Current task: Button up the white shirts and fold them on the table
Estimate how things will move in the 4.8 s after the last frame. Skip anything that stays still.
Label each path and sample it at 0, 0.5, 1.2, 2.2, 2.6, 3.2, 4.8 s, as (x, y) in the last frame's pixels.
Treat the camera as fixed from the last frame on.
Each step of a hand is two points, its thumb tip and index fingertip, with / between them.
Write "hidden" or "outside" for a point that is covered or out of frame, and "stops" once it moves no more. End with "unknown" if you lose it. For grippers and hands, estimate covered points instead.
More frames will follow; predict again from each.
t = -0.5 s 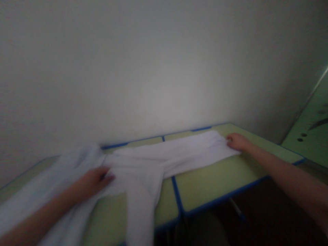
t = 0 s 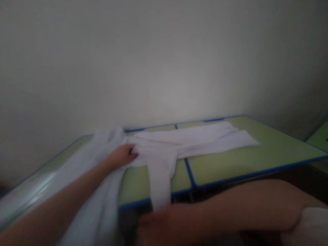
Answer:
white shirt: (182, 141) (184, 155) (184, 141) (182, 143) stops
left hand: (138, 154)/(136, 154) (156, 161)/(168, 145) (171, 131)/(172, 130) (156, 143)/(157, 137) (152, 145)/(151, 144) (150, 140)/(149, 140) (144, 148)/(145, 146)
right hand: outside (174, 158)/(181, 156) (211, 155)/(202, 146) (227, 102)/(226, 102) (219, 121)/(224, 124) (197, 76)/(199, 75) (230, 111)/(229, 112)

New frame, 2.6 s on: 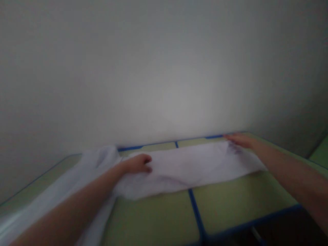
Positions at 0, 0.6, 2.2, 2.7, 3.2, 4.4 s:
left hand: (150, 170)/(149, 168) (148, 164)/(147, 163) (141, 176)/(141, 174) unknown
right hand: (225, 140)/(231, 144) (201, 94)/(203, 92) (239, 131)/(237, 132) unknown

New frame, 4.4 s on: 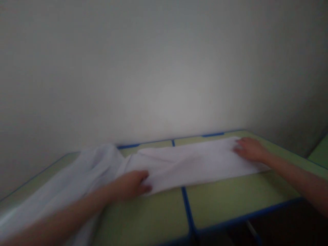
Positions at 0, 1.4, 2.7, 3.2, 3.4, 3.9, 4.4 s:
left hand: (148, 188)/(143, 186) (161, 191)/(164, 171) (176, 165)/(172, 152) unknown
right hand: (229, 150)/(229, 144) (209, 168)/(205, 154) (248, 150)/(246, 148) (251, 152)/(248, 149) (252, 153)/(248, 150) (220, 149)/(219, 143) unknown

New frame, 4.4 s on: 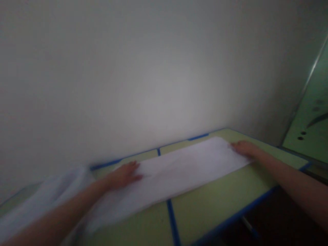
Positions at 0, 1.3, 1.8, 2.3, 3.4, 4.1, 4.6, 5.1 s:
white shirt: (167, 174) (199, 166) (192, 168) (149, 187) (148, 208) outside (158, 179) (160, 179)
left hand: (142, 176)/(141, 165) (216, 124)/(223, 121) (183, 128)/(185, 129) (108, 178)/(117, 179) outside/(132, 242) outside (136, 138)/(136, 137) (140, 185)/(135, 194)

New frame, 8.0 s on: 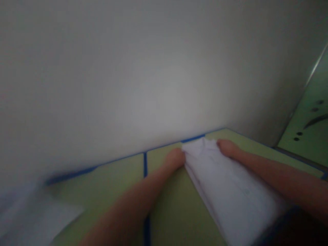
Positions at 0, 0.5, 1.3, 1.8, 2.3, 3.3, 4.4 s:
white shirt: (231, 188) (244, 156) (243, 146) (236, 146) (239, 154) stops
white shirt: (28, 219) (28, 219) (28, 219) (28, 219) (28, 219) outside (47, 244)
right hand: (219, 145)/(219, 147) (232, 131)/(233, 131) (265, 152)/(257, 145) (271, 156)/(261, 148) (247, 162)/(238, 149) unknown

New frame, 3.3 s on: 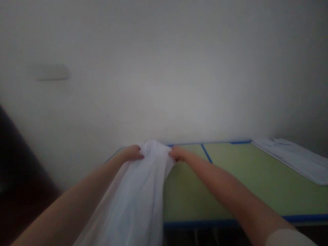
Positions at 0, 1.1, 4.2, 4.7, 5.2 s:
white shirt: (136, 198) (157, 188) (245, 150) (219, 199) (197, 170)
left hand: (144, 157)/(142, 153) (161, 143)/(164, 139) unknown

